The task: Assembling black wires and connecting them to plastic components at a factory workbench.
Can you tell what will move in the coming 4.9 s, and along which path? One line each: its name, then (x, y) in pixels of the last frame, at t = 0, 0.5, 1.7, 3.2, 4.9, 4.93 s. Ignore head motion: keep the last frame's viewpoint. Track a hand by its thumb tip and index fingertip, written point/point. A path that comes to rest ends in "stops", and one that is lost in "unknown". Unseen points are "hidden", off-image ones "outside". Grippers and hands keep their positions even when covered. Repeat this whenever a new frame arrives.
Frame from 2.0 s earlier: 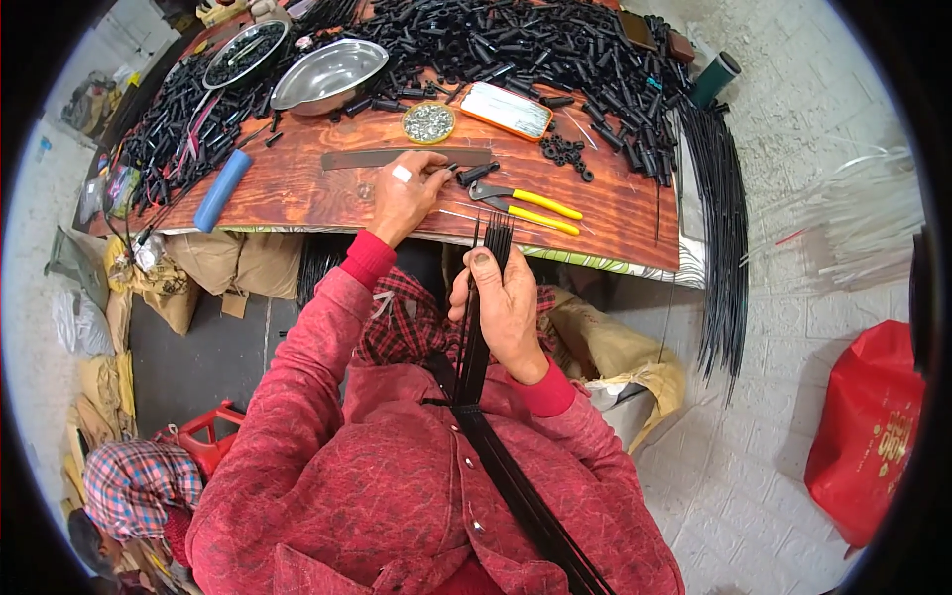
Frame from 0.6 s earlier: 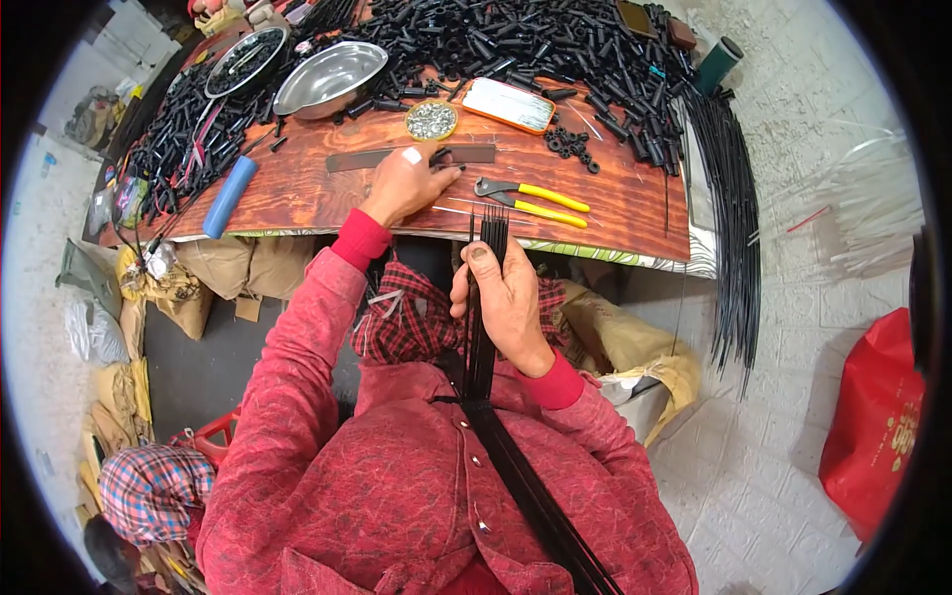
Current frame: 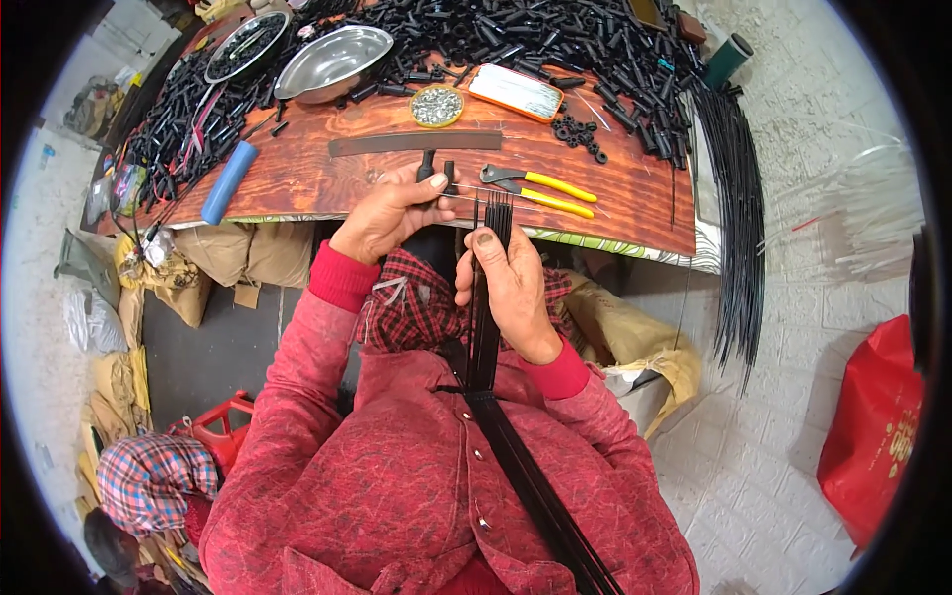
slim black plastic sleeve with tie wire: (449, 177) (448, 179) (455, 185) (441, 186) (431, 176) (430, 179)
thick flanged black plastic cap: (427, 165) (418, 180) (428, 175) (393, 191) stops
left hand: (442, 174)/(452, 174) (431, 182)/(451, 177) (440, 183)/(461, 181) (398, 192)/(448, 180) (427, 193)/(438, 179) (426, 194)/(438, 179)
right hand: (483, 225)/(469, 242) (474, 224)/(459, 241) (465, 223)/(451, 237) (450, 227)/(439, 240) (451, 218)/(434, 241) (452, 218)/(433, 242)

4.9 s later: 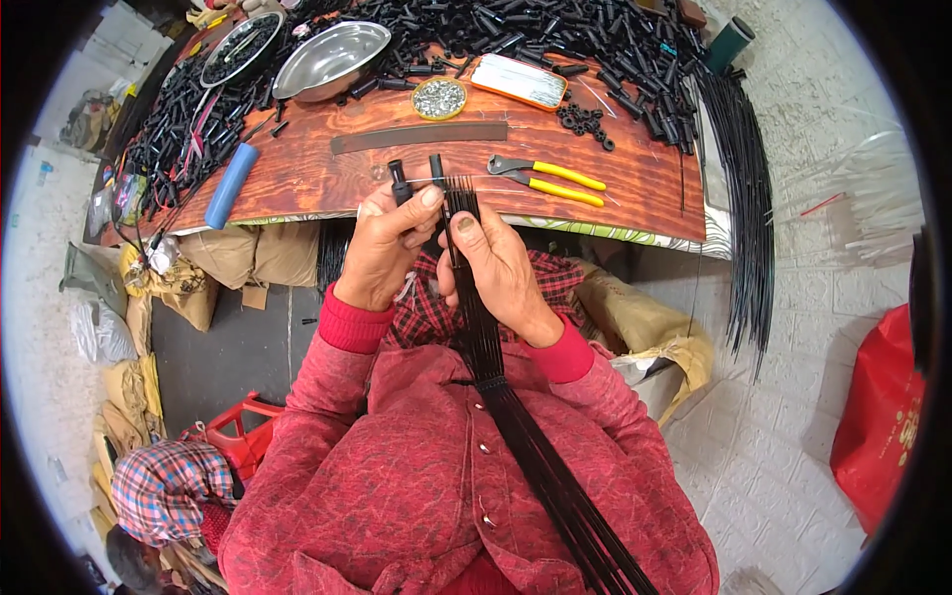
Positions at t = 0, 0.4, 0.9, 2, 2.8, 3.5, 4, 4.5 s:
slim black plastic sleeve with tie wire: (437, 173) (429, 175) (427, 175) (421, 180) (421, 178) (406, 183) (399, 192) (411, 186)
thick flanged black plastic cap: (400, 183) (393, 188) (381, 191) (377, 197) (377, 197) (347, 201) (341, 202) (357, 199)
left hand: (435, 188)/(445, 172) (424, 194)/(441, 172) (420, 192)/(434, 173) (409, 197)/(424, 181) (411, 198)/(424, 182) (396, 204)/(410, 183) (386, 215)/(406, 192) (397, 207)/(416, 186)
right hand: (462, 212)/(444, 236) (453, 214)/(440, 241) (456, 213)/(438, 242) (446, 214)/(413, 211) (438, 205)/(399, 197) (437, 205)/(402, 231) (429, 215)/(395, 245) (439, 205)/(402, 221)

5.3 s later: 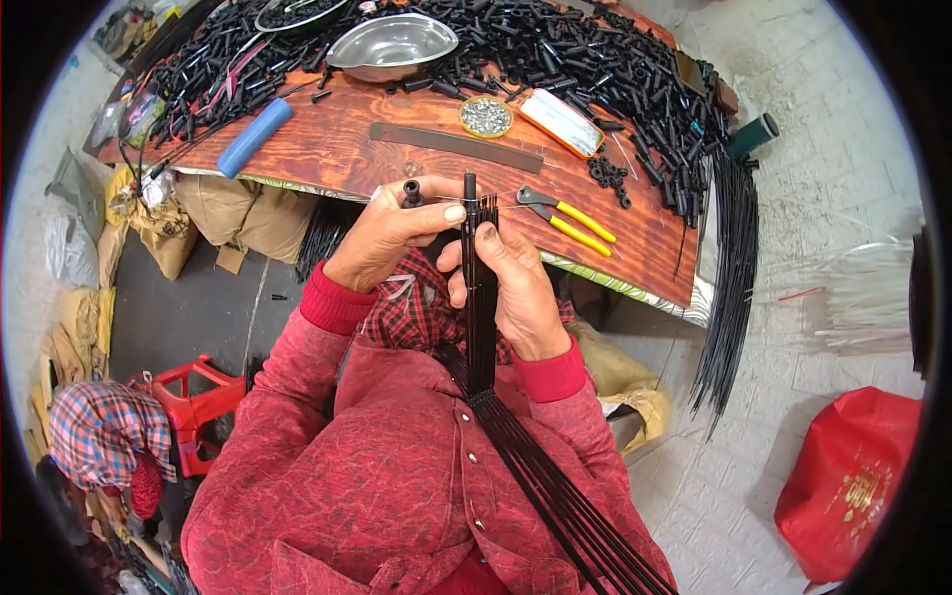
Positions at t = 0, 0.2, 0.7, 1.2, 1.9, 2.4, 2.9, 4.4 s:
slim black plastic sleeve with tie wire: (470, 192) (468, 193) (433, 199) (438, 197) (448, 194) (463, 193) (427, 203) (434, 213)
thick flanged black plastic cap: (412, 195) (415, 173) (407, 132) (381, 185) (395, 199) (407, 181) (397, 137) (422, 170)
left hand: (452, 213)/(468, 197) (432, 188)/(454, 169) (397, 122)/(433, 115) (414, 198)/(404, 207) (427, 204)/(405, 210) (443, 199)/(431, 204) (378, 114)/(424, 125) (421, 146)/(435, 179)
right hand: (490, 223)/(457, 215) (488, 222)/(458, 217) (455, 226)/(424, 219) (460, 222)/(429, 223) (469, 224)/(438, 226) (481, 224)/(451, 216) (450, 228)/(419, 222) (452, 223)/(424, 218)

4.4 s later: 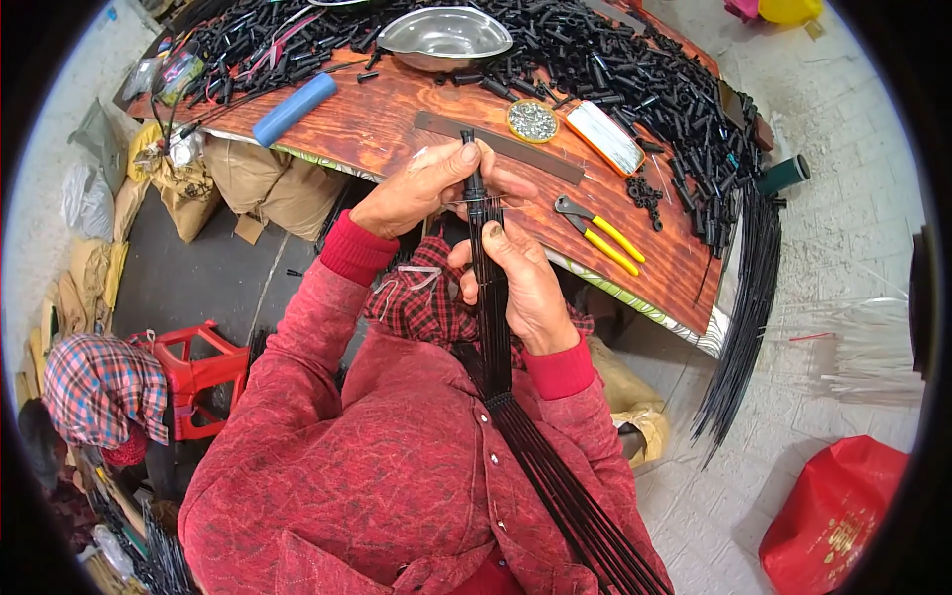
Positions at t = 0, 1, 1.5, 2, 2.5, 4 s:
thick flanged black plastic cap: (472, 165) (469, 163) (466, 166) (470, 165) (471, 164) (449, 171)
left hand: (475, 141)/(483, 176) (488, 184)/(495, 171) (483, 196)/(496, 173) (487, 177)/(494, 170) (481, 181)/(489, 163) (447, 225)/(467, 160)
right hand: (494, 222)/(465, 214) (497, 227)/(464, 220) (493, 228)/(461, 223) (495, 227)/(461, 227) (497, 227)/(466, 230) (487, 231)/(453, 232)

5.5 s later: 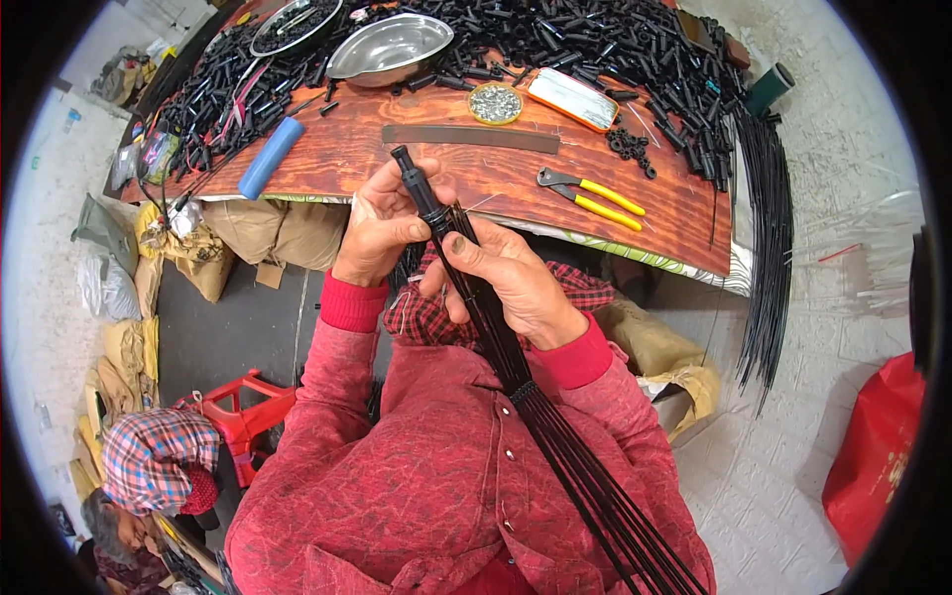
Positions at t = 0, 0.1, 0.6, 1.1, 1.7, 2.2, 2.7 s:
bundle of long black wire ribs: (522, 391) (525, 381) (517, 252) (475, 170) (444, 158) (460, 183) (364, 185)
thick flanged black plastic cap: (415, 180) (414, 171) (512, 96) (501, 68) (453, 59) (472, 47) (345, 96)
left hand: (423, 232)/(429, 157) (423, 225)/(429, 151) (447, 208)/(447, 154) (503, 194)/(454, 132) (457, 114)/(432, 78) (464, 90)/(455, 64) (360, 137)/(361, 121)
right hand: (454, 231)/(428, 236) (454, 222)/(428, 226) (518, 135)/(505, 140) (496, 104)/(488, 101) (456, 111)/(452, 96) (466, 106)/(471, 80) (364, 149)/(370, 120)

